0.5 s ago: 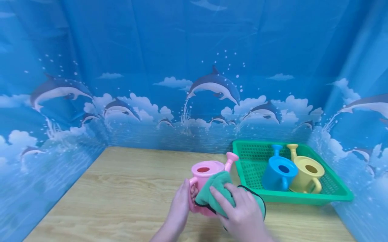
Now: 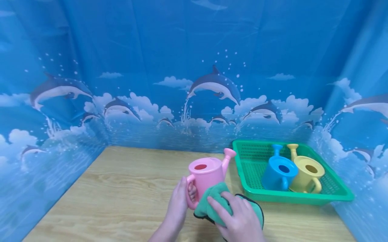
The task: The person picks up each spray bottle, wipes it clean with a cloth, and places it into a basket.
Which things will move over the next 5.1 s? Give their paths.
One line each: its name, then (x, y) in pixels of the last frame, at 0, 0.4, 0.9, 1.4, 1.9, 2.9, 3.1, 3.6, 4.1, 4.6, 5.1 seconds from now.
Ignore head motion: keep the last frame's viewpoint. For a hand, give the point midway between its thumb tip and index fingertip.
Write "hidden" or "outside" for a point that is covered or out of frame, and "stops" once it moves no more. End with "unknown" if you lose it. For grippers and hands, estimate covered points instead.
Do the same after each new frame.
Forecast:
green cloth with black edge: (223, 207) (226, 195) (223, 210) (222, 196) (224, 210) (226, 200) (224, 204) (229, 205) (230, 203) (231, 209) (235, 197)
left hand: (188, 181) (191, 184) (185, 181) (188, 183) (185, 181) (184, 183) (180, 181) (179, 182) (178, 182) (176, 182) (179, 183)
right hand: (208, 208) (214, 191) (208, 212) (209, 194) (210, 212) (223, 191) (220, 199) (226, 190) (227, 188) (227, 196) (231, 176)

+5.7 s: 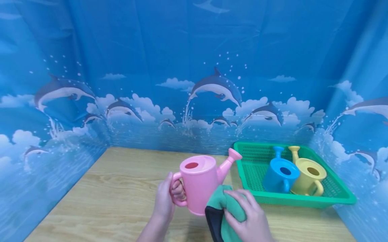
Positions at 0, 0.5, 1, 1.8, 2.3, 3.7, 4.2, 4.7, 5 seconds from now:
pink watering can: (201, 184) (204, 188) (202, 185) (206, 190) (202, 187) (209, 189) (211, 186) (213, 185) (213, 184)
green cloth with black edge: (226, 212) (241, 199) (235, 209) (242, 200) (234, 213) (241, 207) (251, 200) (257, 201) (259, 200)
left hand: (171, 181) (175, 182) (171, 180) (175, 182) (171, 180) (179, 187) (188, 189) (195, 191) (196, 193)
right hand: (223, 198) (238, 177) (231, 189) (241, 178) (231, 196) (239, 186) (250, 177) (257, 178) (260, 178)

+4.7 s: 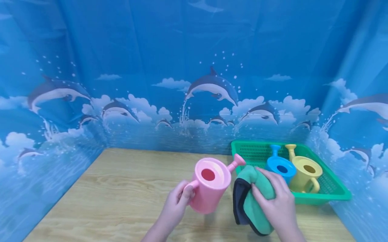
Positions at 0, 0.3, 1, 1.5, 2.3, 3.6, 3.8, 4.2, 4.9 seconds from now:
pink watering can: (210, 185) (210, 183) (209, 188) (212, 192) (212, 194) (208, 197) (212, 205) (218, 210) (206, 198)
green cloth with black edge: (254, 200) (256, 199) (259, 197) (259, 199) (253, 193) (243, 197) (237, 194) (225, 185) (242, 197)
left hand: (193, 191) (193, 193) (199, 205) (207, 214) (210, 222) (212, 223) (213, 225) (215, 232) (209, 226)
right hand: (254, 177) (257, 177) (260, 176) (259, 176) (241, 169) (218, 187) (213, 182) (205, 175) (219, 186)

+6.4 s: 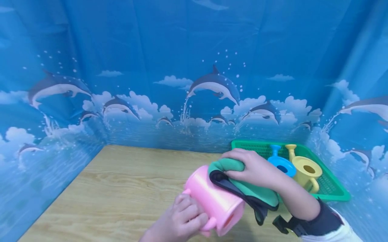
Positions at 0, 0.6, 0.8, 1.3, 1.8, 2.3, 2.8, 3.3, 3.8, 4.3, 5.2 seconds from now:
pink watering can: (214, 199) (214, 200) (212, 198) (214, 197) (217, 200) (211, 194) (218, 199) (224, 205) (212, 191) (208, 186) (199, 179)
green cloth with black edge: (245, 186) (244, 185) (255, 191) (251, 187) (239, 180) (250, 190) (245, 185) (243, 178) (260, 171) (270, 180) (267, 204)
left hand: (209, 229) (207, 229) (205, 226) (208, 228) (212, 229) (206, 225) (210, 229) (216, 236) (206, 219) (197, 205) (189, 192)
right hand: (221, 167) (219, 167) (228, 173) (225, 167) (219, 161) (227, 171) (224, 167) (224, 157) (246, 144) (257, 151) (255, 177)

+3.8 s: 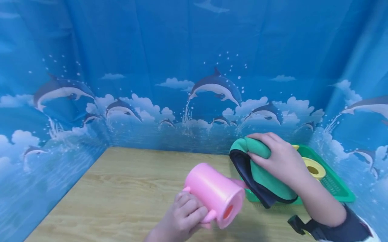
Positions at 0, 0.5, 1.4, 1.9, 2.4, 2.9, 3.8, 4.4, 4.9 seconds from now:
pink watering can: (215, 193) (210, 187) (201, 180) (200, 178) (201, 178) (205, 179) (232, 164) (247, 155) (253, 151)
green cloth with black edge: (263, 172) (272, 181) (270, 205) (269, 209) (268, 211) (275, 212) (284, 210) (290, 209) (293, 209)
left hand: (209, 220) (200, 207) (192, 193) (189, 189) (186, 181) (185, 175) (217, 160) (243, 150) (257, 152)
right hand: (248, 146) (259, 153) (257, 178) (256, 184) (256, 188) (263, 186) (271, 185) (278, 184) (282, 183)

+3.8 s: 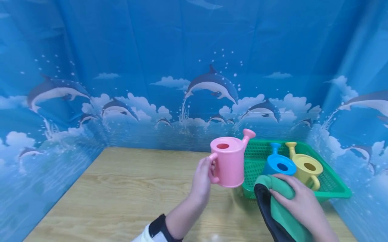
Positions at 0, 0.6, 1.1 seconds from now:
pink watering can: (229, 162) (244, 153) (250, 149)
green cloth with black edge: (281, 208) (287, 207) (290, 207)
left hand: (213, 159) (240, 148) (254, 150)
right hand: (268, 183) (275, 181) (278, 181)

